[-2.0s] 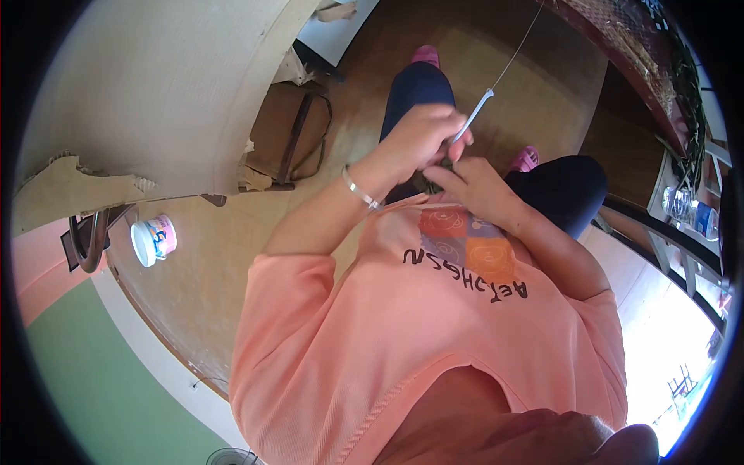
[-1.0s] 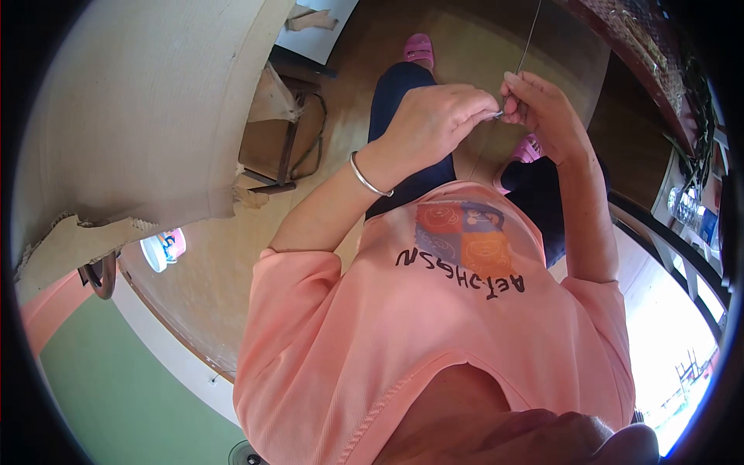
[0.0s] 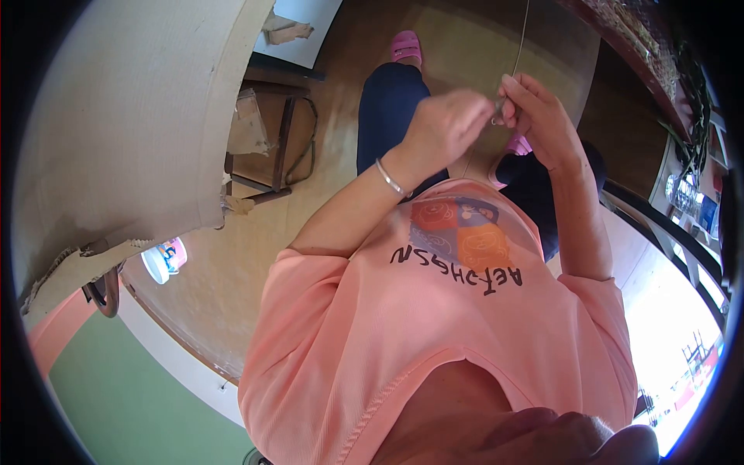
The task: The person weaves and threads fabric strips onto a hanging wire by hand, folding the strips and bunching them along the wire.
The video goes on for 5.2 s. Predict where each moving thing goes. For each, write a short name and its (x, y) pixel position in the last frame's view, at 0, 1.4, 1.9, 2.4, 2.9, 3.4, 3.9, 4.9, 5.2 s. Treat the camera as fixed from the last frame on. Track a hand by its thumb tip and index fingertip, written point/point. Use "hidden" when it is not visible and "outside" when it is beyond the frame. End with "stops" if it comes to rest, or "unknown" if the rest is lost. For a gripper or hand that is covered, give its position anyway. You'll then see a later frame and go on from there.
gathered green fabric strap with light blue elastic: hidden (495, 176) (504, 174) (496, 151) (513, 160) (597, 94) hidden hidden hidden
thin hooked metal wire: (522, 37) (521, 21) stops
left hand: (483, 104)/(485, 103) (484, 160)/(498, 62) (475, 181)/(477, 175) (507, 165)/(500, 163) (507, 176)/(493, 171) (556, 21)/(558, 13) (491, 9)/(503, 3) (484, 36)/(494, 31) (565, 48)/(570, 36)
right hand: (508, 78)/(499, 95) (487, 145)/(483, 154) (592, 95)/(572, 121) (552, 98)/(534, 127) (527, 133)/(517, 139) (631, 88)/(626, 88) unknown

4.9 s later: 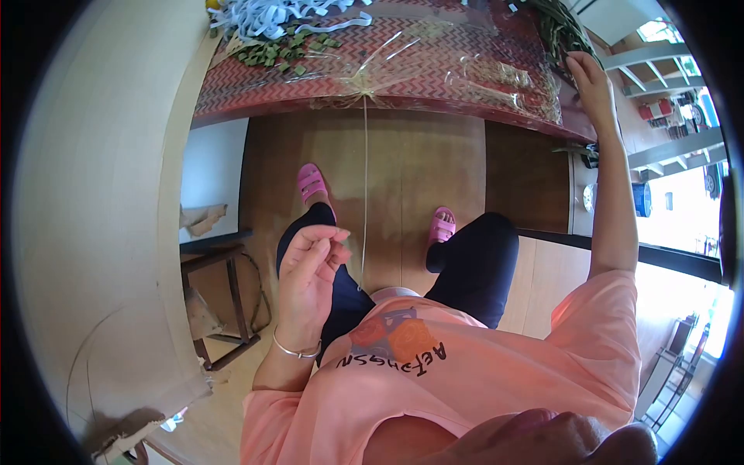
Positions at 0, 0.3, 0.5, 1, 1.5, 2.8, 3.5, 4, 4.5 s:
long green fabric tube: hidden (464, 168) (473, 244) (431, 307) (412, 319) (413, 300) (431, 273) (475, 199) (472, 178)
left hand: (323, 245)/(332, 231) (378, 247)/(384, 223) (386, 279)/(384, 260) (359, 325)/(349, 325) (354, 336)/(344, 325) (335, 324)/(329, 322) (331, 297)/(342, 294) (283, 164)/(286, 148) (280, 66)/(279, 65)
right hand: (571, 63)/(566, 56) (466, 172)/(453, 168) (414, 257)/(402, 253) (374, 311)/(368, 308) (355, 324)/(351, 323) (359, 313)/(354, 304) (358, 287)/(341, 284) (387, 234)/(380, 229) (392, 238)/(387, 232)

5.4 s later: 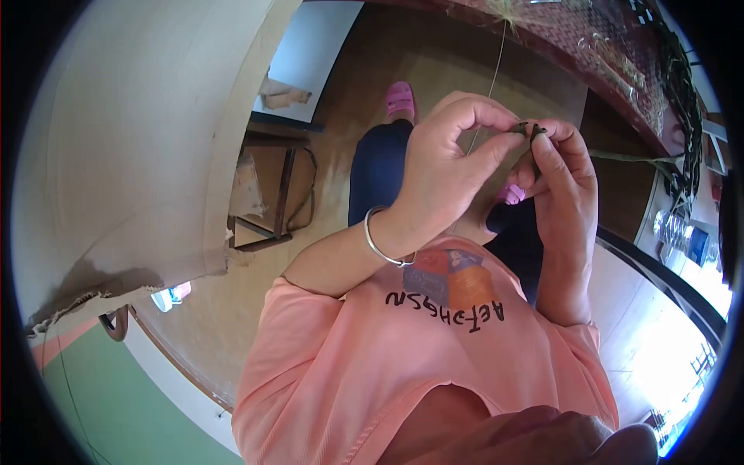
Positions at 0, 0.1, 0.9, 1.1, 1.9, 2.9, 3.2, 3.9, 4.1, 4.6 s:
long green fabric tube: (616, 157) (615, 180) (602, 221) (602, 222) (598, 227) (591, 231) (591, 229) (558, 247) (451, 279) (459, 267)
small green fabric loop: (522, 127) (523, 147) (503, 196) (508, 203) (503, 206) (497, 202) (498, 208) (467, 209) hidden hidden
left hand: (505, 139)/(507, 127) (506, 159)/(509, 148) (482, 199)/(504, 193) (489, 207)/(511, 201) (488, 210)/(506, 212) (489, 216)/(499, 199) (485, 225)/(496, 214) (467, 228)/(477, 221) (459, 264)/(465, 256) (447, 283)/(449, 276)
right hand: (541, 140)/(532, 130) (542, 161)/(532, 150) (513, 223)/(510, 206) (512, 219)/(511, 205) (504, 220)/(507, 210) (500, 229)/(500, 217) (498, 232)/(498, 222) (470, 261)/(475, 239) (500, 251)/(504, 235) (469, 259)/(467, 259)

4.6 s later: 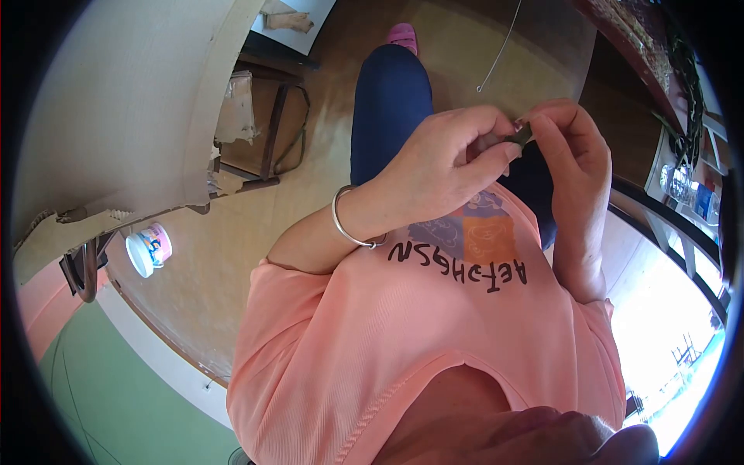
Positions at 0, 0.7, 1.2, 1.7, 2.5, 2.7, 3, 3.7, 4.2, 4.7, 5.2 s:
long green fabric tube: (520, 137) (450, 98) (461, 80) (478, 91) (503, 79) (519, 72) (531, 36) (522, 32) (520, 54) (527, 43) (530, 74)
thin hooked metal wire: (503, 46) (492, 28) (488, 24) (508, 13) (535, 0) outside hidden hidden hidden hidden hidden
left hand: (508, 155)/(506, 152) (449, 106)/(454, 106) (463, 88)/(467, 91) (477, 97)/(481, 98) (531, 20)/(533, 31) (541, 5)/(544, 24) (527, 51)/(531, 65) (519, 68)/(525, 81) (539, 11)/(541, 27) (533, 73)/(532, 88) (512, 55)/(514, 77)
right hand: (532, 125)/(528, 127) (483, 55)/(470, 54) (481, 49)/(470, 48) unknown

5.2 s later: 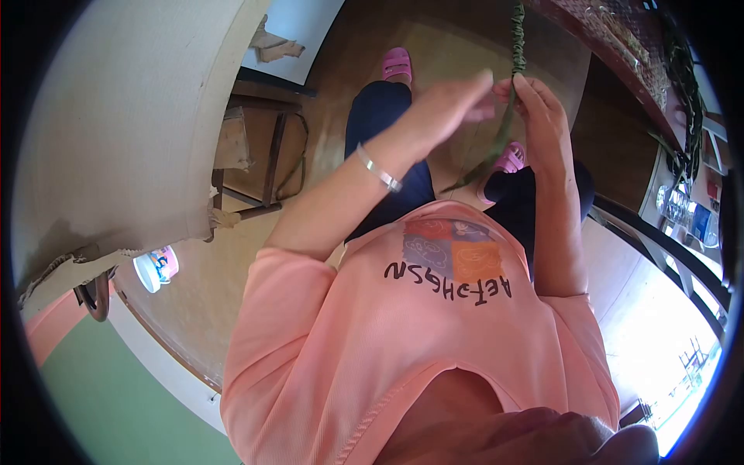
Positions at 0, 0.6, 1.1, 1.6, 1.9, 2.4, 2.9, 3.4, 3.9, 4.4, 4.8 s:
long green fabric tube: (509, 110) (513, 112) (515, 78) (521, 53) (519, 49) (518, 46) (515, 52) (513, 52) (516, 50) (513, 70) (504, 75)
light blue elastic strip: hidden hidden hidden hidden hidden hidden hidden hidden outside (462, 126) (474, 134)
left hand: (489, 92)/(495, 113) (514, 96)/(516, 117) (510, 126)/(510, 143) (508, 113)/(497, 128) (505, 111)/(489, 126) outside outside outside outside (458, 133)/(455, 128) (465, 141)/(462, 135)
right hand: (516, 84)/(497, 92) (503, 130)/(492, 142) (517, 101)/(496, 114) (517, 124)/(515, 118) (503, 127)/(496, 114) (509, 124)/(494, 111) (507, 128)/(492, 119) (504, 127)/(489, 117) (497, 125)/(484, 107) (501, 112)/(484, 104) (494, 110)/(483, 110)

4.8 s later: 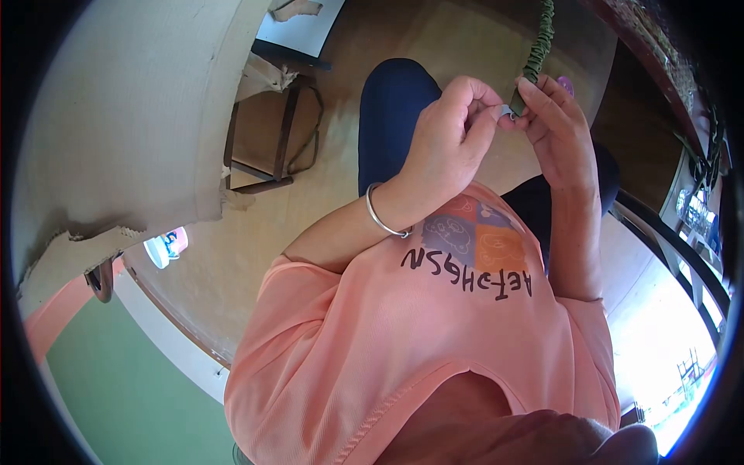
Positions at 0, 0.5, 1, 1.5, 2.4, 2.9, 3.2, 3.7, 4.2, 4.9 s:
long green fabric tube: (539, 51) (529, 35) (538, 45) (532, 47) (539, 47) (528, 45) (532, 47) (534, 49) (537, 49) (523, 55)
light blue elastic strip: (506, 110) (499, 111) (510, 112) (494, 144) (462, 201) (455, 201) (479, 127) (482, 129) (486, 130) (491, 126)
left hand: (495, 118)/(493, 111) (493, 115)/(492, 107) (500, 116)/(499, 110) (504, 115)/(498, 108) (503, 120)/(504, 124) (497, 121)/(500, 128) (501, 123)/(502, 131) (504, 127)/(505, 135) (506, 127)/(509, 134) (488, 145)/(495, 152)
right hand: (527, 87)/(515, 86) (524, 63)/(514, 67) (530, 72)/(520, 74) (522, 72)/(515, 75) (530, 79)/(518, 79) (518, 93)/(505, 106) (521, 101)/(518, 116) (519, 95)/(514, 112) (523, 90)/(519, 113) (508, 100)/(506, 120)

